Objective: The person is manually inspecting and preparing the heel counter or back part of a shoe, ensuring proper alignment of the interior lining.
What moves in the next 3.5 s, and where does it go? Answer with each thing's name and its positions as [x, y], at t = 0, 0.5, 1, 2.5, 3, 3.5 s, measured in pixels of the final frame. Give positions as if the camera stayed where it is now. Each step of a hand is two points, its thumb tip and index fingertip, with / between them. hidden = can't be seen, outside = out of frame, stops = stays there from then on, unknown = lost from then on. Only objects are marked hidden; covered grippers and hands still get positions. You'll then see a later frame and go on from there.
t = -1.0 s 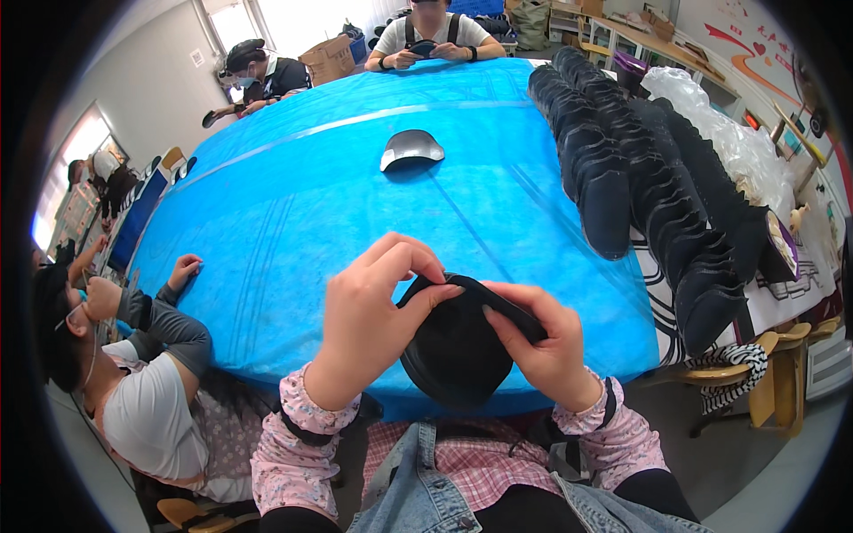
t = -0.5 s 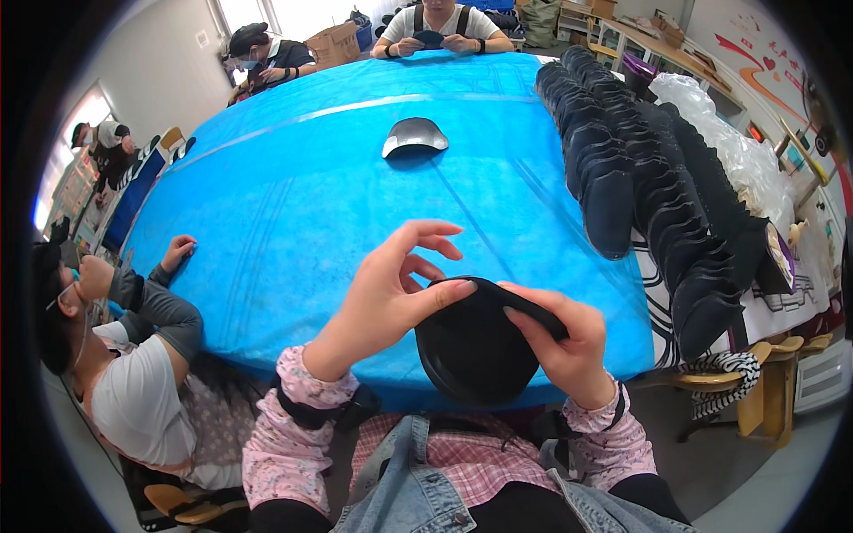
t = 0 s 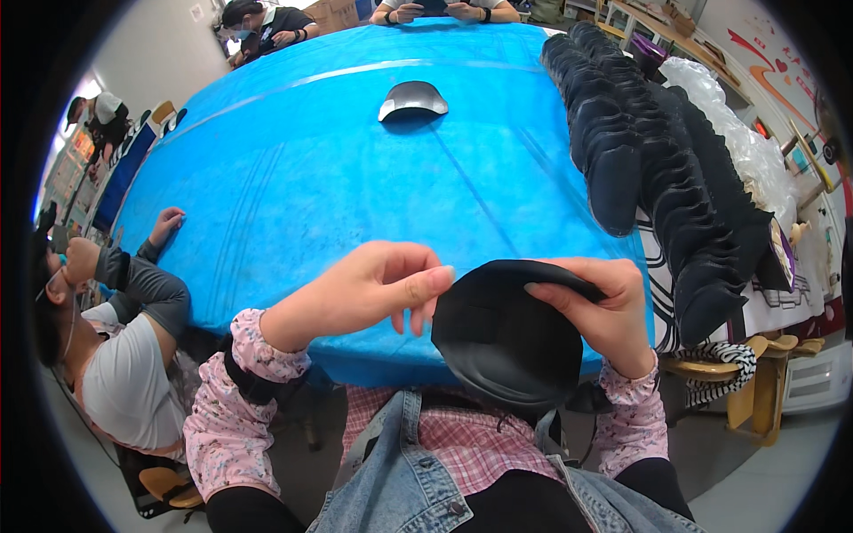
black curved fabric-covered piece: [509, 330] [509, 343] [525, 337] [618, 179] stops
left hand: [450, 282]/[454, 293] [478, 308]/[464, 315] [451, 340]/[441, 353] [404, 164]/[408, 158] [412, 179]/[410, 162] [368, 166]/[369, 150]
right hand: [531, 294]/[523, 266] [516, 289]/[508, 276] [581, 289]/[555, 275] [530, 228]/[527, 196] [485, 214]/[484, 195] [481, 208]/[479, 194]

